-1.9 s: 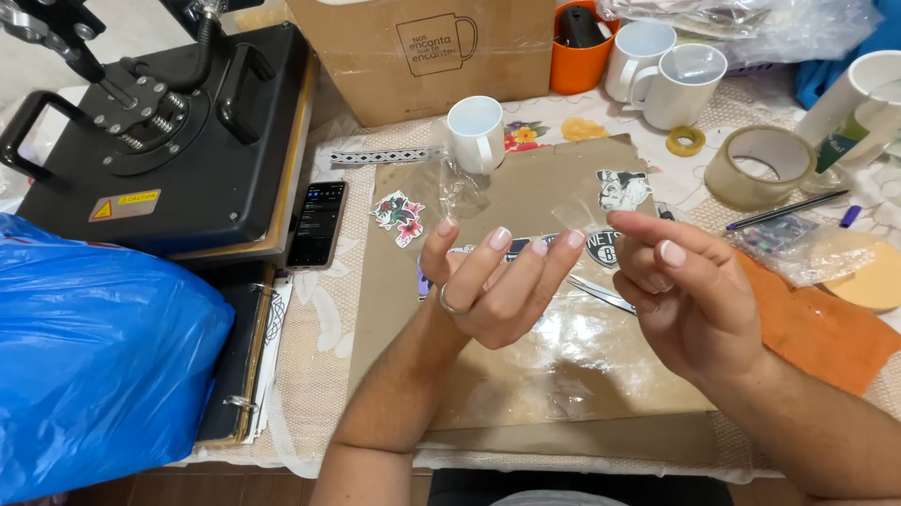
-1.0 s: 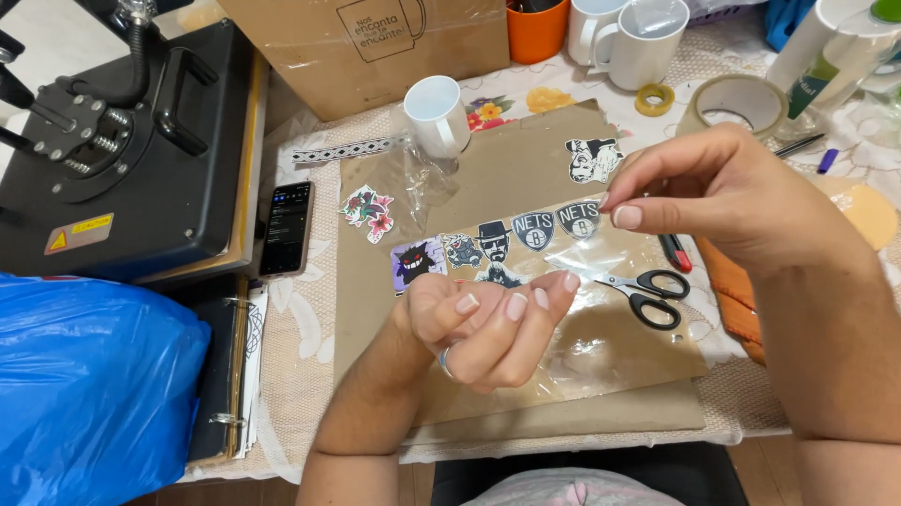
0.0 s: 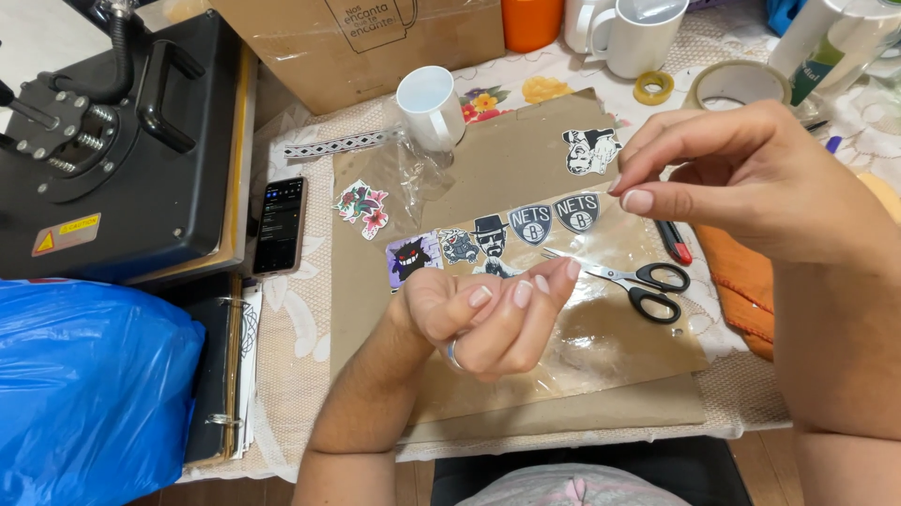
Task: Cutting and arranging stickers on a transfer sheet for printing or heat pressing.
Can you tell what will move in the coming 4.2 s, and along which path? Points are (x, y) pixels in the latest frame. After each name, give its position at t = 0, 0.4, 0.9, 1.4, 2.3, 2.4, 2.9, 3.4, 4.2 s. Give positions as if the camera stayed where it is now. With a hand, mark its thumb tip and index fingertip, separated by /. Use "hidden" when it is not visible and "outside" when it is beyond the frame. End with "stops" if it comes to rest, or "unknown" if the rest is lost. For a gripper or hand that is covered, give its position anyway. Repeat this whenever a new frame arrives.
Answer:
black-handled scissors: (628, 281) (628, 281) (628, 281) (628, 281) (615, 279) (621, 281) (658, 315) (613, 311) (613, 306)
piece of clear tape: (594, 228) (588, 211) (586, 204) (600, 192) (537, 203) (535, 206) (564, 232) (578, 241) (507, 145)
left hand: (570, 263)/(570, 268) (551, 237)/(553, 233) (553, 222)/(503, 186) (546, 250)/(502, 168) (524, 205)/(520, 201) (523, 211)/(521, 206) (545, 237)/(549, 235) (564, 243)/(576, 232) (567, 250)/(521, 138)
right hand: (627, 207)/(622, 203) (635, 196)/(632, 189) (639, 188)/(638, 179) (657, 159)/(660, 150) (646, 288)/(621, 268) (651, 298)/(627, 270) (612, 377)/(618, 322) (563, 352)/(585, 321) (567, 337)/(584, 299)

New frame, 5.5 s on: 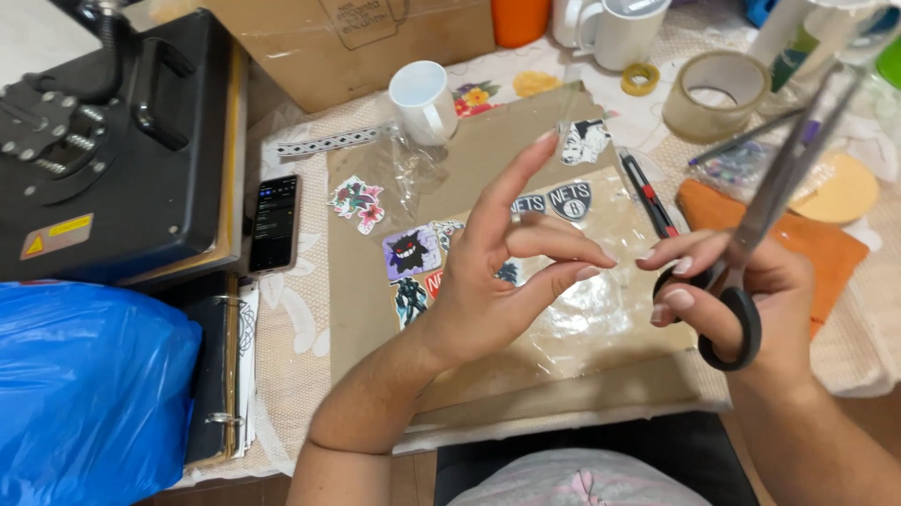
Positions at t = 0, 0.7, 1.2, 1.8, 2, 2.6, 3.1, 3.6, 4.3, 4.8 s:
black-handled scissors: (743, 246) (713, 343) (792, 339) (681, 226) (664, 228) (647, 185) (614, 187) (587, 198) (567, 210) (563, 207)
piece of clear tape: (563, 115) (540, 133) (552, 106) (530, 116) (546, 121) (465, 67) hidden hidden (487, 117) (500, 125)
left hand: (595, 263)/(547, 137) (576, 285)/(519, 158) (571, 278)/(527, 141) (565, 296)/(514, 134) (568, 297)/(531, 143) (494, 169)/(456, 81) (452, 156)/(442, 89) (453, 157)/(425, 83) (459, 188)/(477, 126) (449, 175)/(463, 114)
right hand: (667, 290)/(684, 278) (743, 376)/(725, 373) (742, 316)/(730, 250) (610, 280)/(649, 249) (593, 284)/(633, 259) (587, 214)/(621, 207) (574, 208)/(588, 197) (568, 220)/(572, 217) (564, 235)/(561, 204) (569, 235)/(567, 200)

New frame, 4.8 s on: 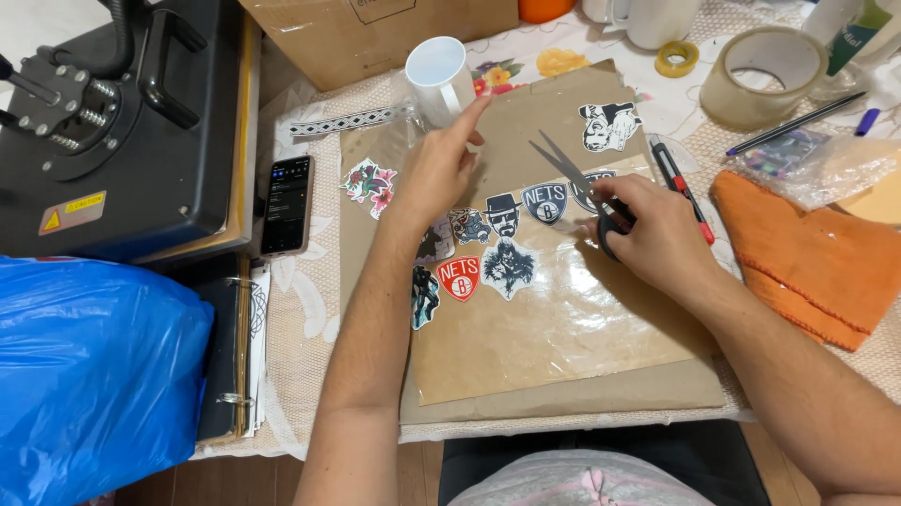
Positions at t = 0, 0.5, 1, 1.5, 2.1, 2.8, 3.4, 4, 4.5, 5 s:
black-handled scissors: (591, 197) (589, 231) (598, 236) (602, 237) (616, 198) (593, 234) (625, 286) stops
piece of clear tape: (528, 106) (551, 119) (567, 156) (568, 156) hidden hidden hidden (370, 40) hidden hidden
strip of clear tape: hidden hidden hidden hidden hidden hidden (569, 167) (534, 157) (539, 172) (549, 168)
left hand: (471, 159)/(489, 94) (527, 136)/(534, 113) (558, 158)/(565, 150) (558, 157)/(565, 147) (559, 157)/(554, 149) (541, 154)/(492, 60) (519, 179)/(434, 71) (494, 151)/(371, 60) (534, 270)/(534, 260) (498, 281)/(497, 266)
right hand: (596, 227)/(595, 189) (556, 272)/(572, 236) (561, 264)/(577, 243) (572, 251)/(581, 241) (593, 218)/(601, 210) (621, 256)/(597, 236) (613, 151)/(614, 132) (580, 137)/(593, 136) (574, 169)/(567, 173) (595, 157)/(579, 155)

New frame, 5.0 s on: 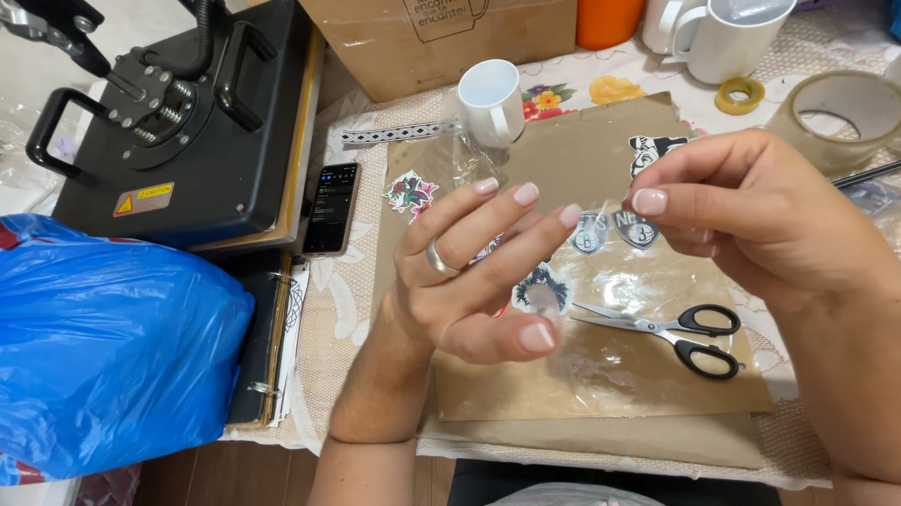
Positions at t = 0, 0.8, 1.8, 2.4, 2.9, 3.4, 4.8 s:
strip of clear tape: (602, 215) (596, 211) (587, 204) (606, 178) (619, 198) (605, 212) (584, 207)
left hand: (541, 328)/(547, 324) (582, 218)/(461, 126) (565, 210)/(530, 109) (554, 184)/(532, 181) (570, 276)/(568, 274) (575, 258)/(570, 262) (560, 212)/(538, 110)
right hand: (648, 202)/(632, 198) (621, 207)/(623, 200) (604, 202)/(603, 190) (651, 164)/(653, 158) (654, 176)/(645, 179) (634, 187)/(630, 187) (632, 194)/(603, 208)

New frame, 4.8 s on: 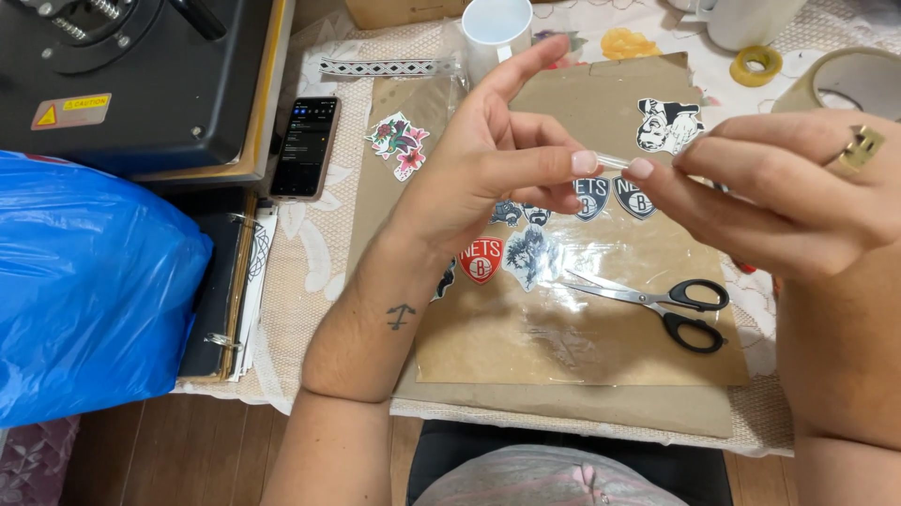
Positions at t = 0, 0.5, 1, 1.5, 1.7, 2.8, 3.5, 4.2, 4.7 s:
black-handled scissors: (657, 305) (657, 305) (657, 305) (657, 305) (651, 300) (698, 297) (741, 279) (701, 291) (729, 334)
piece of clear tape: hidden hidden hidden hidden hidden (635, 98) hidden hidden outside
strip of clear tape: (612, 163) (623, 160) (621, 143) (609, 107) (616, 125) (670, 201) (658, 172) hidden hidden
left hand: (592, 164)/(566, 45) (619, 167)/(575, 21) (613, 152)/outside (584, 114)/outside (587, 133)/(512, 10) (658, 202)/(623, 110) (642, 177)/(605, 95) (656, 200)/(635, 100) (537, 133)/(424, 39)
right hand: (672, 152)/(635, 165) (636, 169)/(654, 146) (629, 147)/(640, 128) (664, 279)/(637, 253) (675, 315)/(662, 295) (591, 286)/(633, 279) (643, 254)/(647, 261) (630, 293)/(652, 265) (691, 225)/(666, 205)

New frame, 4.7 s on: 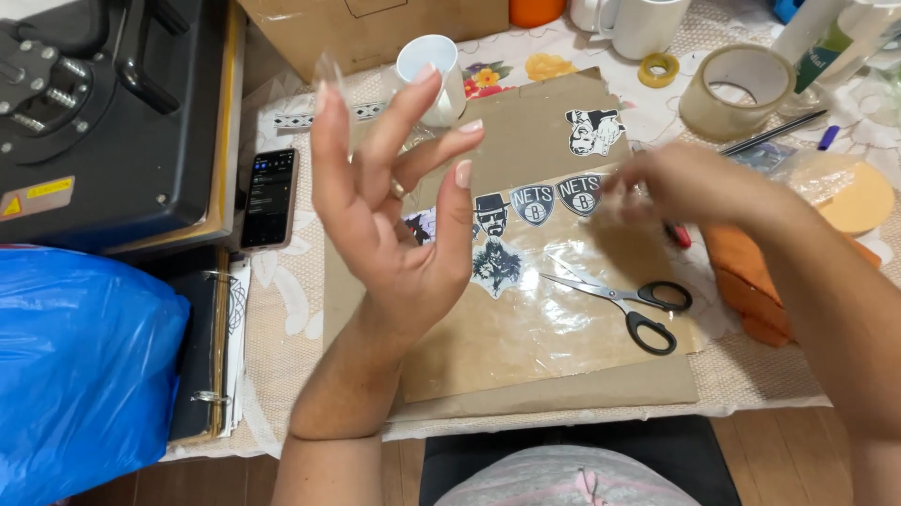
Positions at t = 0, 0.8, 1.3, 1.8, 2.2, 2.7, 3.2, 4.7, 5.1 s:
black-handled scissors: (624, 299) (624, 299) (624, 299) (624, 299) (611, 305) (602, 309) (597, 312) (646, 334) (646, 334)
black-and-white sticker of a man in a suit: (594, 132) (588, 137) (617, 174) (710, 252) (741, 239) (750, 238) (501, 135) (550, 245) (543, 243)
small white-backed sticker: hidden hidden (524, 169) (505, 185) stops
piece of clear tape: (328, 73) (287, 275) (454, 390) (614, 340) (626, 359) (641, 381) hidden hidden hidden
left hand: (453, 163)/(337, 109) (415, 235)/(321, 298) (493, 301)/(467, 351) (589, 359)/(601, 351) (617, 335)/(632, 350) (628, 357)/(648, 361) (482, 143)/(283, 90) (488, 243)/(451, 180) (517, 273)/(498, 193)
right hand: (624, 217)/(601, 204) (596, 153)/(584, 112) (617, 158)/(626, 144) (618, 237)/(640, 241) (636, 241)/(656, 246) (617, 237)/(628, 234) (628, 316)/(617, 318) (566, 246)/(565, 231) (564, 244)/(568, 218)

